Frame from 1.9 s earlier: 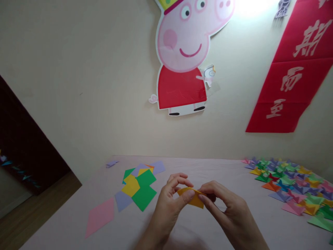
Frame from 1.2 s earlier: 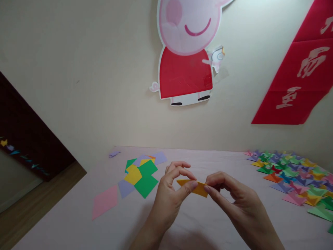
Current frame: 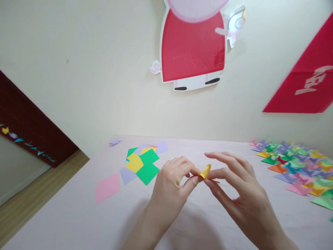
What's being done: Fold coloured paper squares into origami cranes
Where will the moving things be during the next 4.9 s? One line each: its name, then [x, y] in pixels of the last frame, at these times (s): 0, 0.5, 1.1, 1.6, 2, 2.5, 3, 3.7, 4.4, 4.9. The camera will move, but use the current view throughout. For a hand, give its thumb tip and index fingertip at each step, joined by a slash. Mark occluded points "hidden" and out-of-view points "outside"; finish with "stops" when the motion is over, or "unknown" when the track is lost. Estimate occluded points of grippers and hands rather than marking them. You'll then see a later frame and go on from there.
yellow folded origami paper: [207, 172] [210, 177] [207, 186] [206, 175] [205, 176] [197, 187] [198, 188] [198, 187] [196, 185] [196, 184]
left hand: [201, 176]/[203, 182] [204, 180]/[206, 188] [201, 174]/[201, 183] [210, 178]/[206, 183] [208, 177]/[207, 185] [192, 198]/[196, 189] [196, 205]/[197, 196] [195, 206]/[198, 194] stops
right hand: [210, 179]/[208, 181] [208, 181]/[208, 184] [211, 179]/[212, 181] [216, 173]/[214, 180] [208, 173]/[209, 179] [198, 179]/[198, 181] [197, 179]/[200, 177] [203, 187]/[201, 191] [200, 183]/[200, 186] [199, 183]/[200, 186]

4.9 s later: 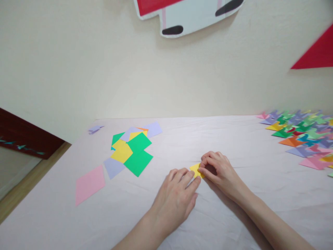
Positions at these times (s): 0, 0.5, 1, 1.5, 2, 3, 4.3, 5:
yellow folded origami paper: [196, 170] [196, 170] [196, 170] [196, 171] [198, 172] [194, 178] [192, 182] [192, 180]
left hand: [197, 195]/[202, 182] [197, 195]/[202, 180] [197, 193]/[201, 179] [196, 191]/[200, 180] [194, 192]/[201, 190] [191, 188]/[194, 174] [187, 182]/[187, 185] [186, 181]/[188, 185]
right hand: [200, 167]/[202, 171] [200, 166]/[201, 171] [201, 167]/[202, 170] [204, 169]/[200, 166] [205, 166]/[199, 164] [202, 177]/[189, 175] [198, 180]/[199, 186] [198, 180]/[199, 185]

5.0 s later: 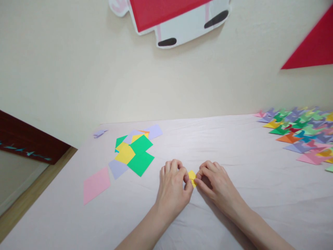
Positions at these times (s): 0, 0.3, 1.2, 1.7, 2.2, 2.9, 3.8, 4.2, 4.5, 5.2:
left hand: [186, 180]/[188, 182] [186, 179]/[188, 182] [185, 180]/[187, 178] [183, 182]/[188, 177] [182, 185]/[191, 175] [185, 184]/[195, 174] [191, 197]/[199, 184] [192, 197]/[196, 188] [192, 197]/[198, 183] [192, 199]/[197, 182]
right hand: [197, 178]/[199, 183] [199, 178]/[198, 181] [201, 180]/[193, 179] [196, 179]/[193, 178] [204, 179]/[196, 177] [203, 175]/[199, 180] [200, 176]/[198, 181] [198, 173]/[198, 177] [198, 173]/[198, 177] [199, 170]/[199, 175]

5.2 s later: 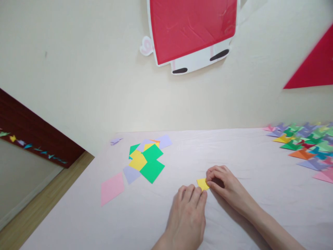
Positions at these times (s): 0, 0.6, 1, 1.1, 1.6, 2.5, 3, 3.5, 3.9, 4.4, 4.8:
yellow folded origami paper: [203, 184] [203, 183] [203, 183] [203, 183] [204, 184] [203, 192] [202, 199] [202, 197] [201, 196] [201, 196] [198, 196]
left hand: [202, 209]/[207, 193] [205, 211]/[207, 192] [205, 210]/[206, 191] [204, 211]/[205, 192] [204, 207]/[205, 192] [208, 204]/[210, 194] [199, 207]/[204, 204] [198, 197]/[197, 202] [198, 196]/[196, 200] [196, 195]/[195, 198] [195, 195]/[197, 193]
right hand: [209, 181]/[209, 186] [209, 181]/[210, 187] [209, 182]/[210, 188] [209, 182]/[210, 188] [210, 187]/[207, 182] [219, 193]/[214, 196] [211, 197]/[207, 201] [210, 203]/[208, 206] [206, 197]/[209, 206] [207, 199]/[210, 206] [208, 202]/[202, 203]

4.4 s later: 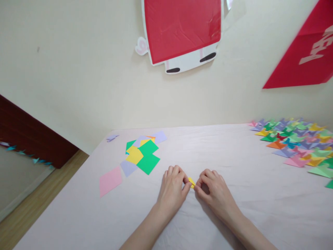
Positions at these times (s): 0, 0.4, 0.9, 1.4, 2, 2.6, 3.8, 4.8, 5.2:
yellow folded origami paper: [192, 183] [190, 182] [190, 183] [191, 183] [191, 182] [190, 184] [187, 169] [189, 170] [191, 174]
left hand: [188, 182]/[187, 185] [186, 182]/[188, 181] [183, 183]/[189, 181] [185, 183]/[190, 181] [187, 181]/[190, 180] [184, 179]/[189, 179] [188, 170]/[188, 173] [187, 166]/[186, 172] [189, 169]/[189, 172]
right hand: [197, 185]/[199, 190] [197, 187]/[193, 188] [208, 203]/[192, 188] [209, 203]/[192, 190] [207, 200]/[192, 188] [204, 188]/[199, 189] [191, 171]/[192, 176] [190, 171]/[193, 178] [192, 169]/[192, 175]

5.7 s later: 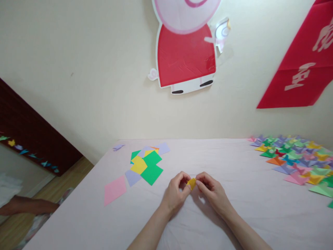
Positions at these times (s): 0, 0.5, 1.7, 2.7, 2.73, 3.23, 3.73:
left hand: [191, 185]/[191, 185] [192, 185]/[191, 188] [187, 189]/[196, 184] [193, 180]/[194, 182] [192, 180]/[194, 182] [191, 177]/[193, 180] [194, 179]/[194, 179]

